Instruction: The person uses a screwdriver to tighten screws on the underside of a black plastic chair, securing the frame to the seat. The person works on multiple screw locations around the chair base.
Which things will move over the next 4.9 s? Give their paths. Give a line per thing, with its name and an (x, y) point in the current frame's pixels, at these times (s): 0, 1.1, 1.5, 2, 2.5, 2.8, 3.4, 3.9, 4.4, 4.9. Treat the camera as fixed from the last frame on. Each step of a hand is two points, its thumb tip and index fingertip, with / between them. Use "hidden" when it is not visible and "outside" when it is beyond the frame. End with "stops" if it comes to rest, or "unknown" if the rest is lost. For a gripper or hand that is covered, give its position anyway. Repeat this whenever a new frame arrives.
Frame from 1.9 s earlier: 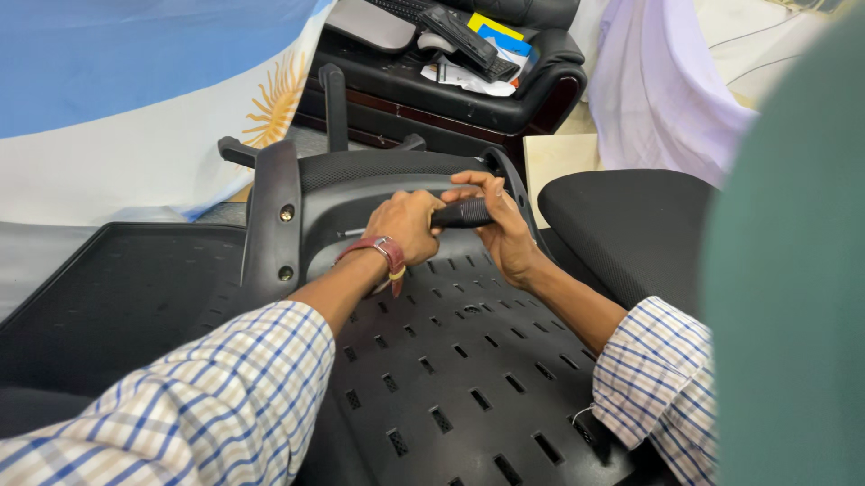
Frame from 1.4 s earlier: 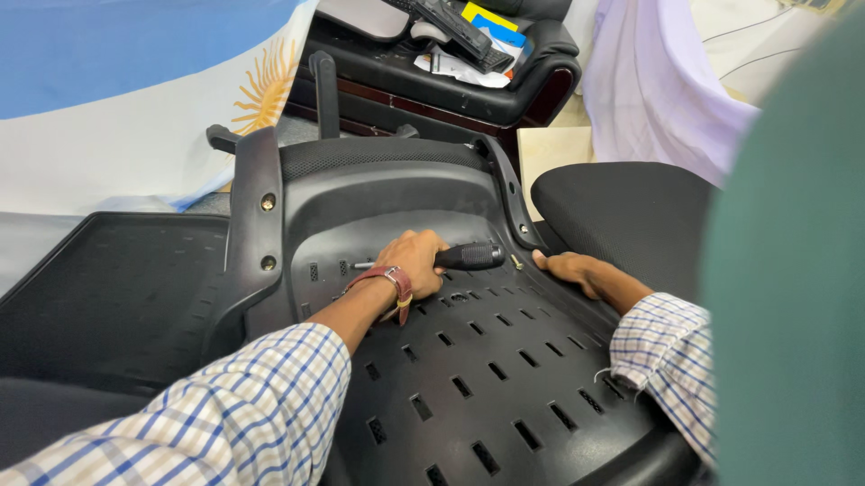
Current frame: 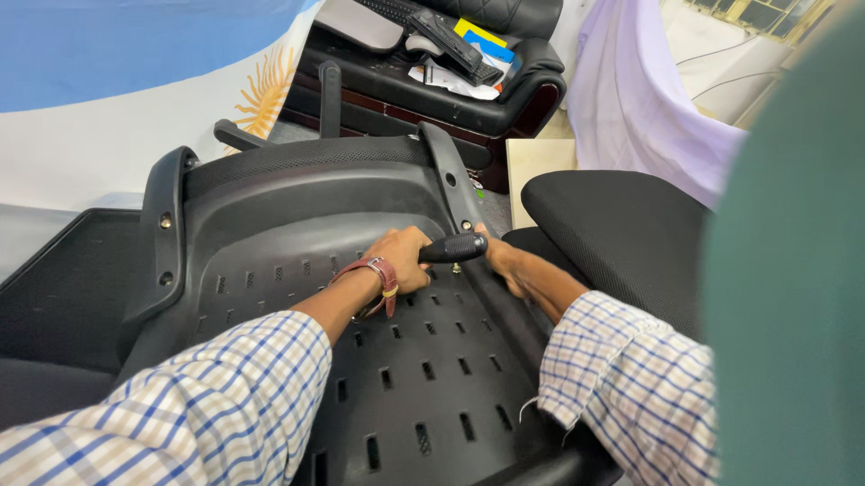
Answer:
black-handled screwdriver: (432, 251) (426, 257) (409, 258) (386, 241) (422, 252) (422, 243) (405, 229) (417, 223) (427, 215) (397, 172)
black plastic office chair: (354, 317) (349, 315) (374, 331) (348, 322) (334, 323) (325, 313) (313, 324) (297, 290) (291, 265) (262, 283)
left hand: (418, 274)/(417, 270) (428, 283)/(422, 256) (418, 282)/(407, 267) (400, 284)/(378, 268) (431, 286)/(410, 275) (432, 280)/(417, 261) (415, 269)/(400, 261) (430, 265)/(411, 250) (438, 257)/(418, 248) (422, 193)/(393, 183)
right hand: (478, 223)/(481, 258) (475, 230)/(504, 229) (502, 223)/(495, 241) (521, 243)/(489, 265) (497, 232)/(471, 256) (484, 221)/(457, 242) (462, 220)/(447, 240) (465, 214)/(447, 234) (465, 217)/(452, 235) (477, 175)/(456, 184)

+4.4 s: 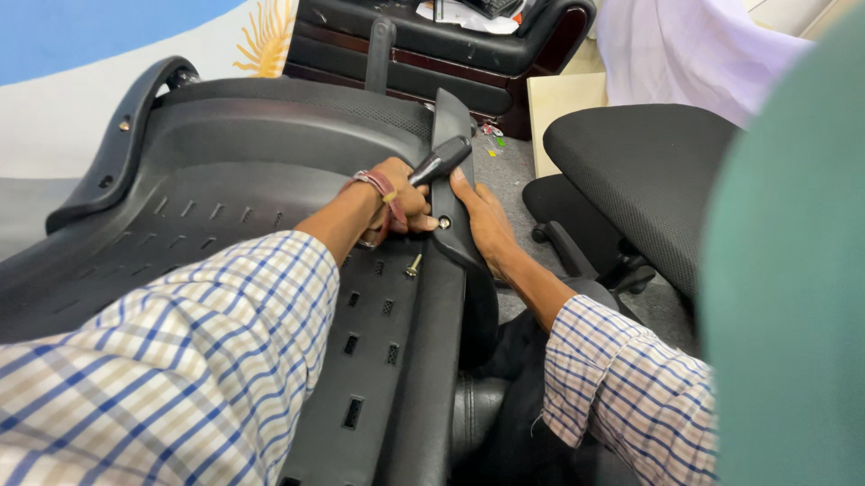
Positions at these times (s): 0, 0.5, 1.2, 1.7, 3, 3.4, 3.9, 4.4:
black-handled screwdriver: (420, 174) (383, 128) (376, 133) (376, 131) (379, 126) (373, 117) (385, 126) (407, 124)
black plastic office chair: (277, 229) (246, 248) (224, 281) (227, 290) (239, 306) (238, 298) (250, 281) (242, 272)
brass screw: (414, 266) (414, 266) (414, 266) (414, 266) (414, 266) (414, 266) (414, 266) (419, 236)
left hand: (434, 219)/(412, 210) (411, 149)/(381, 141) (404, 147)/(380, 134) (398, 147)/(377, 134) (389, 142)/(375, 127) (386, 140)/(376, 133) (405, 143)/(391, 145) (420, 162)/(411, 148)
right hand: (458, 174)/(448, 195) (471, 128)/(451, 140) (463, 140)/(457, 129) (463, 143)/(459, 129) (456, 136)/(444, 135) (456, 136)/(455, 130) (409, 223)/(416, 199) (399, 278)/(406, 265)

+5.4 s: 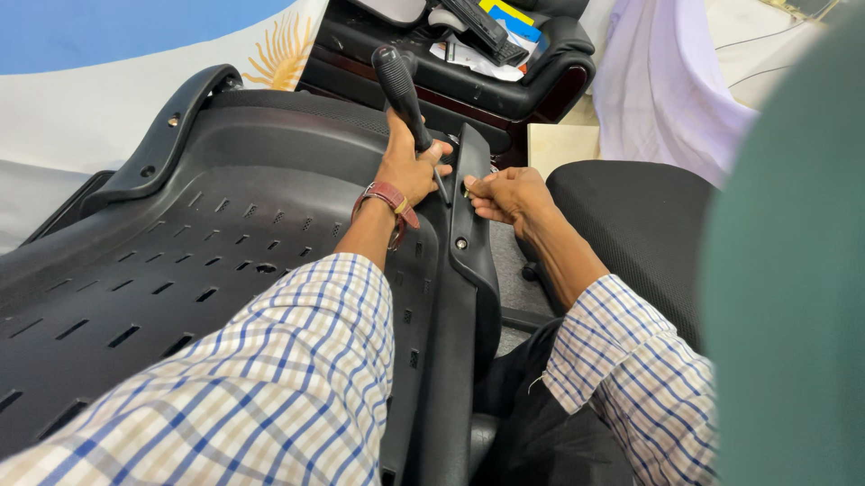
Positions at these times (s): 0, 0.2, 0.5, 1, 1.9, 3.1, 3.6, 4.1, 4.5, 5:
black-handled screwdriver: (412, 119) (426, 119) (442, 106) (490, 91) (530, 96) (517, 105) (517, 116) (513, 112) stops
brass screw: (469, 190) (466, 190) (460, 189) (460, 189) (460, 189) (456, 189) (456, 187) (445, 186) stops
left hand: (438, 148)/(413, 106) (449, 142)/(427, 97) (459, 134)/(441, 89) (491, 142)/(486, 73) (448, 171)/(446, 167) (462, 201)/(454, 177) (457, 192)/(454, 180) (444, 196)/(440, 177) stops
right hand: (467, 180)/(477, 189) (464, 185)/(477, 195) (473, 183)/(478, 194) (486, 93)/(492, 51) (547, 71)/(541, 61) (528, 80)/(527, 64) (524, 99)/(542, 68) (514, 101)/(583, 27) (507, 106)/(567, 34) (508, 105)/(570, 35)

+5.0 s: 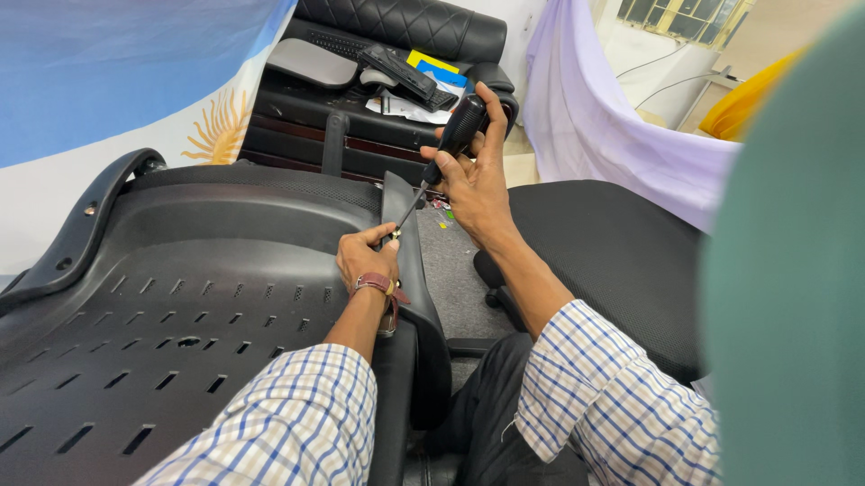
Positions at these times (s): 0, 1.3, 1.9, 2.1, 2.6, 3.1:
black-handled screwdriver: (441, 159) (409, 145) (401, 158) (410, 160) stops
left hand: (396, 244)/(392, 225) (403, 217)/(404, 215) (396, 219)/(405, 220) (396, 222)/(402, 215) (404, 228)/(407, 218) (405, 226)/(405, 207)
right hand: (437, 156)/(481, 90) (396, 155)/(418, 76) (398, 132)/(397, 82) (405, 137)/(416, 95) (407, 141)/(413, 102) (388, 146)/(413, 100)

